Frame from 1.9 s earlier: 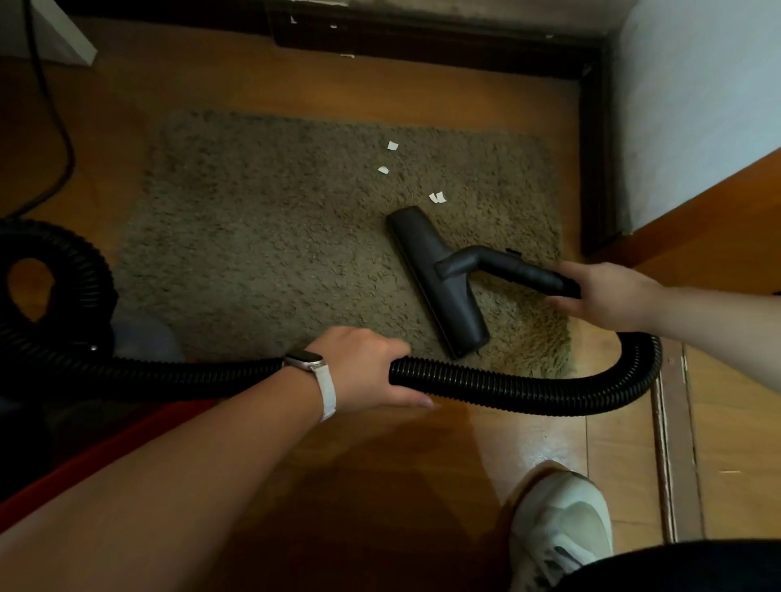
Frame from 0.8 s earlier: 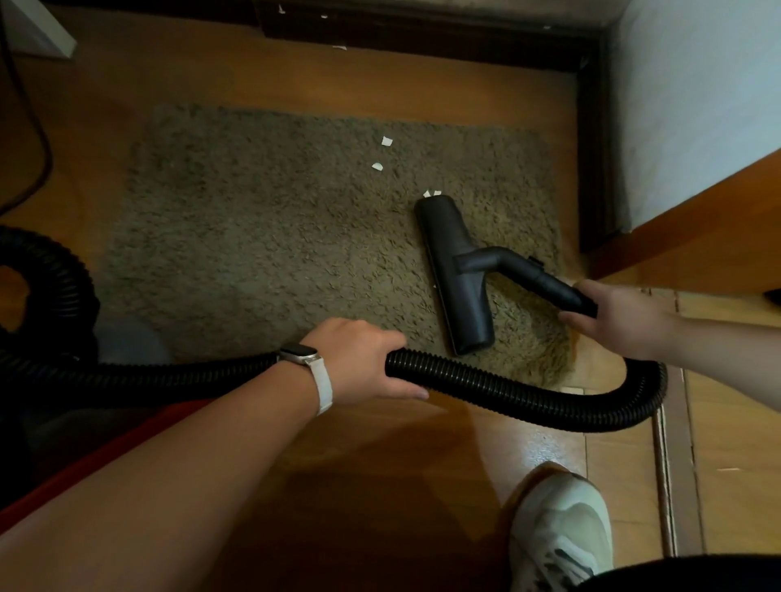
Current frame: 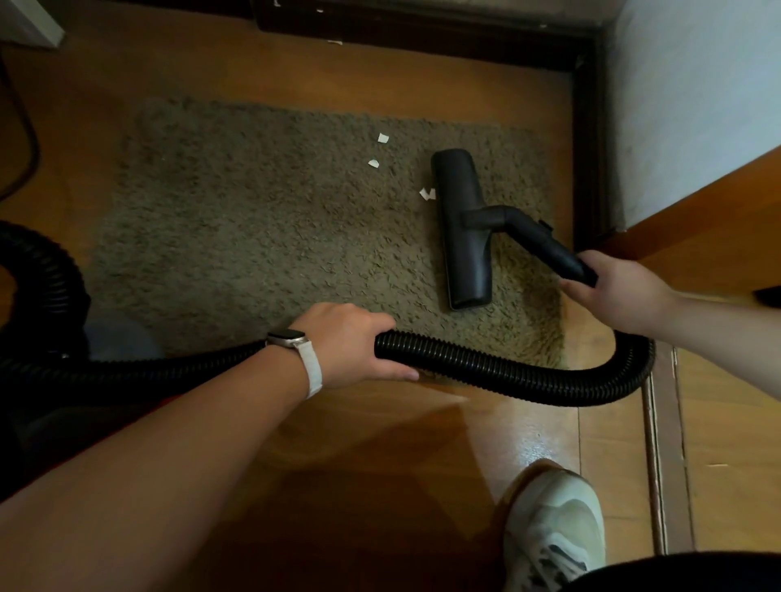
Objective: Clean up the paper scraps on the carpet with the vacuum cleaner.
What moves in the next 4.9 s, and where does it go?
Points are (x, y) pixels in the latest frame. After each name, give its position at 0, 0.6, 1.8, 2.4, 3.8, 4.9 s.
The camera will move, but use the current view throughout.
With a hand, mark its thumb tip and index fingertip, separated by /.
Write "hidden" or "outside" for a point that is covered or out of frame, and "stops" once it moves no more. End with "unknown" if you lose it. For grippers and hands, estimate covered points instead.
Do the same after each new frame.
black vacuum floor nozzle: (463, 227) (427, 201) (388, 186) (425, 185) (430, 202) (384, 149)
black ribbed vacuum hose: (382, 345) (362, 343) (355, 349) (360, 342) (363, 343) (328, 298)
left hand: (417, 370)/(387, 340) (398, 364)/(365, 338) (390, 364)/(352, 345) (395, 359)/(360, 337) (399, 362)/(366, 339) (363, 305)/(328, 293)
right hand: (560, 281)/(570, 276) (513, 248)/(526, 250) (477, 227)/(491, 222) (510, 231)/(527, 228) (519, 253)/(531, 248) (469, 193)/(484, 192)

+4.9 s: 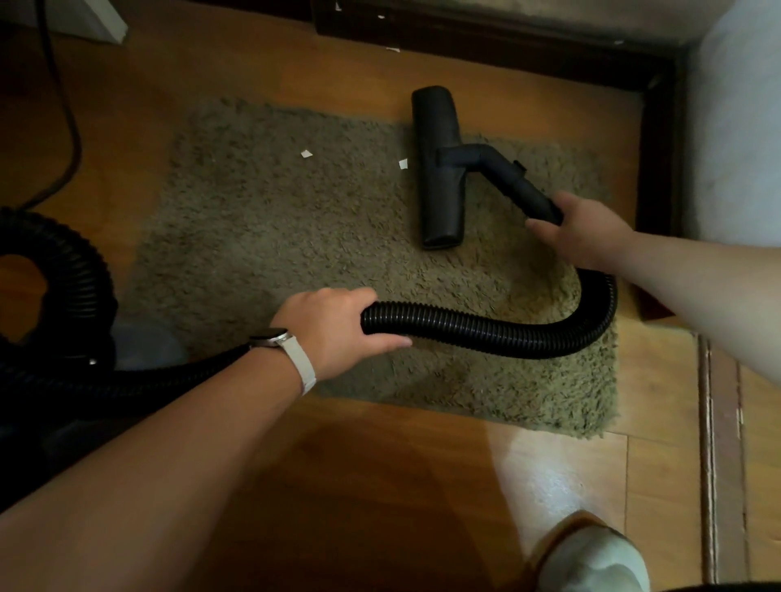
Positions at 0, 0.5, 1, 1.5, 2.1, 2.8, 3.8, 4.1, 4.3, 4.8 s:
black vacuum floor nozzle: (439, 166) (427, 156) (381, 197) (423, 183) (370, 218) (366, 204) (397, 172) (350, 200) (346, 177) (313, 144)
black ribbed vacuum hose: (370, 319) (358, 296) (362, 321) (370, 316) (357, 338) (352, 337) (353, 332) (348, 342) (343, 333) (299, 293)
left hand: (410, 335)/(372, 316) (398, 305)/(357, 289) (403, 335)/(362, 314) (415, 330)/(375, 310) (398, 353)/(358, 334) (391, 352)/(356, 330) (392, 344)/(358, 323) (386, 356)/(355, 333) (380, 343)/(348, 324) (336, 296)/(304, 286)
right hand: (527, 219)/(542, 219) (510, 203)/(523, 202) (480, 215)/(486, 206) (519, 219)/(526, 211) (472, 227)/(475, 214) (467, 220)/(476, 214) (489, 208)/(498, 200) (451, 213)/(462, 204) (446, 195)/(453, 186) (405, 151)/(415, 148)

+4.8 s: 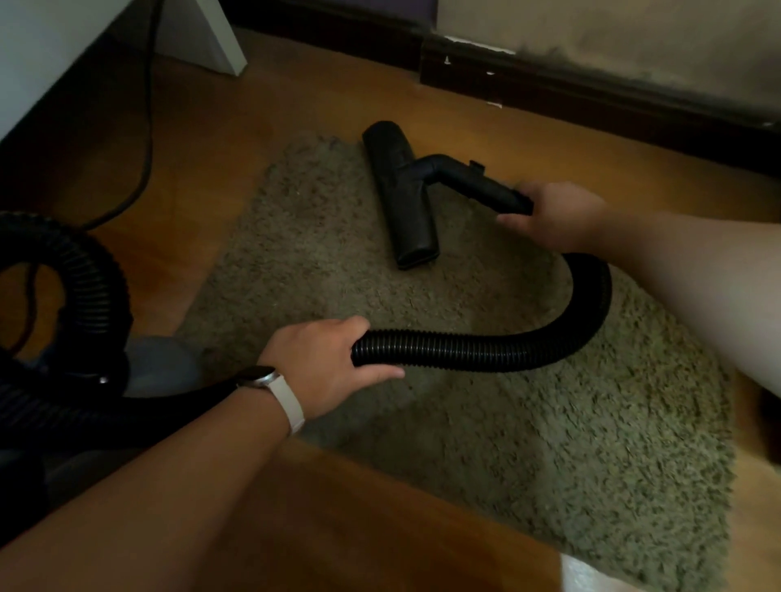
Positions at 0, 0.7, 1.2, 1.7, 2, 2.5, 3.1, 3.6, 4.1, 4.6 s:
black vacuum floor nozzle: (402, 193) (377, 207) (379, 209) (439, 196) (448, 190) (474, 226) (452, 192) (407, 208) (453, 197) (494, 195)
black ribbed vacuum hose: (360, 349) (347, 349) (349, 364) (362, 354) (370, 365) (384, 381) (373, 376) (367, 380) (371, 371) (380, 376)
left hand: (403, 367)/(368, 345) (388, 365)/(357, 335) (393, 381)/(362, 350) (411, 375)/(370, 352) (424, 391)/(383, 359) (441, 417)/(399, 380) (429, 405)/(388, 373) (420, 403)/(385, 367) (423, 392)/(381, 364) (435, 406)/(394, 370)
right hand: (500, 214)/(509, 211) (472, 223)/(481, 211) (474, 234)/(487, 223) (540, 227)/(547, 211) (551, 239)/(561, 230) (585, 275)/(593, 270) (542, 238)/(551, 237) (503, 241)/(513, 233) (550, 238)/(559, 230) (590, 255)/(600, 250)

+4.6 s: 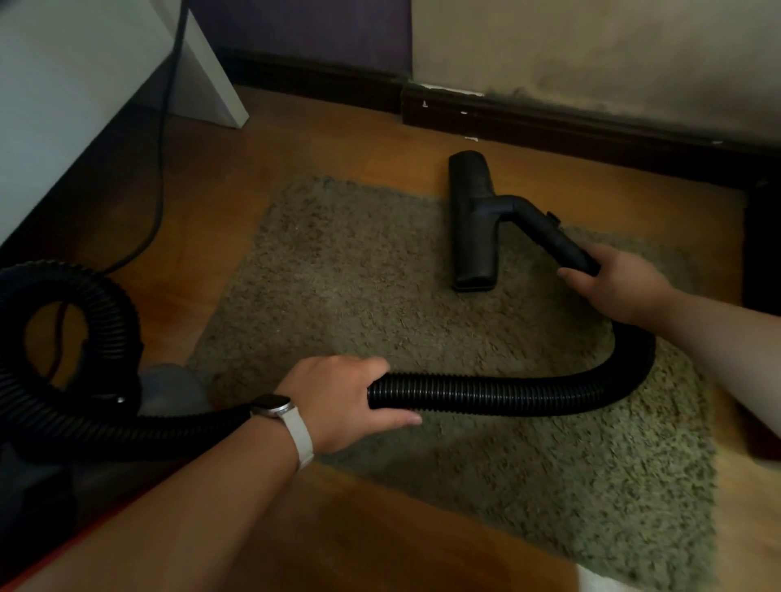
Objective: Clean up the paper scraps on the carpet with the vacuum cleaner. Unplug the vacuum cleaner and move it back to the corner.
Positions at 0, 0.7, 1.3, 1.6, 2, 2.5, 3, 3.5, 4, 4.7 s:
black vacuum floor nozzle: (473, 220) (386, 364) (386, 311) (367, 320) (363, 320) (342, 330) stops
black ribbed vacuum hose: (375, 392) (370, 452) (351, 451) (316, 448) (323, 456) (242, 502) stops
left hand: (420, 414)/(383, 384) (411, 489)/(381, 449) (390, 491)/(362, 446) (344, 485)/(319, 444) (343, 511)/(315, 457) (103, 484)/(144, 389) outside outside outside outside
right hand: (560, 269)/(571, 264) (500, 371)/(504, 349) (495, 333)/(508, 324) (465, 348)/(476, 339) (464, 362)/(474, 341) (287, 391)/(279, 340) outside outside outside outside

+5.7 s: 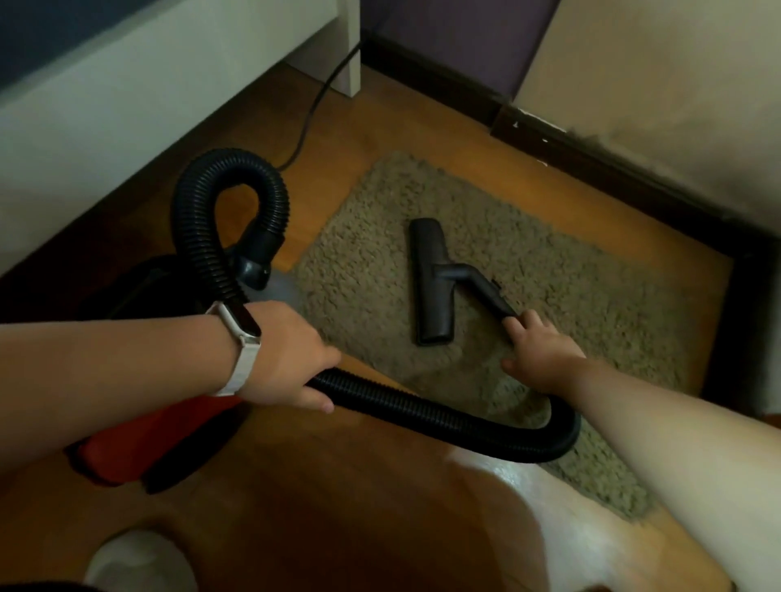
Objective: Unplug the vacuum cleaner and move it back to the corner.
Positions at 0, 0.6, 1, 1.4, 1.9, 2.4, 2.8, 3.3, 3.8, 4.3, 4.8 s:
black vacuum floor nozzle: (432, 280) (409, 297) (312, 363) (298, 367) (285, 366) stops
black ribbed vacuum hose: (323, 382) (331, 416) (278, 436) (233, 417) (1, 434) stops
left hand: (338, 406)/(321, 375) (352, 453)/(335, 415) unknown
right hand: (502, 359)/(506, 324) (488, 366)/(489, 348) (409, 412)/(407, 387) (388, 418)/(394, 395) (364, 340)/(369, 304) (344, 219)/(360, 181) outside unknown

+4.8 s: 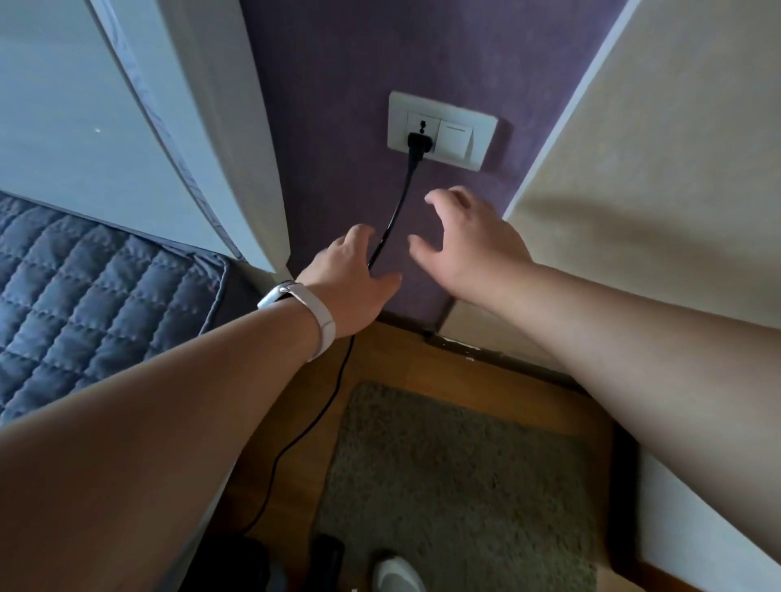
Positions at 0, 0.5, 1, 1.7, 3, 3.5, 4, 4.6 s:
red canister vacuum cleaner: (232, 571) (232, 571) (232, 571) (232, 571) (232, 571) (232, 571) outside outside
black vacuum floor nozzle: (325, 565) (325, 565) (325, 565) (325, 565) (325, 565) (325, 565) (334, 583) hidden
black power cord with plug: (419, 146) (418, 147) (382, 199) (167, 439) outside outside outside outside
left hand: (399, 266)/(373, 222) (386, 234)/(380, 257) (372, 288)/(370, 307) (143, 546)/(159, 550) outside outside outside outside
right hand: (411, 232)/(426, 195) (392, 200)/(412, 197) (371, 246)/(391, 264) (145, 501)/(185, 497) outside outside outside outside

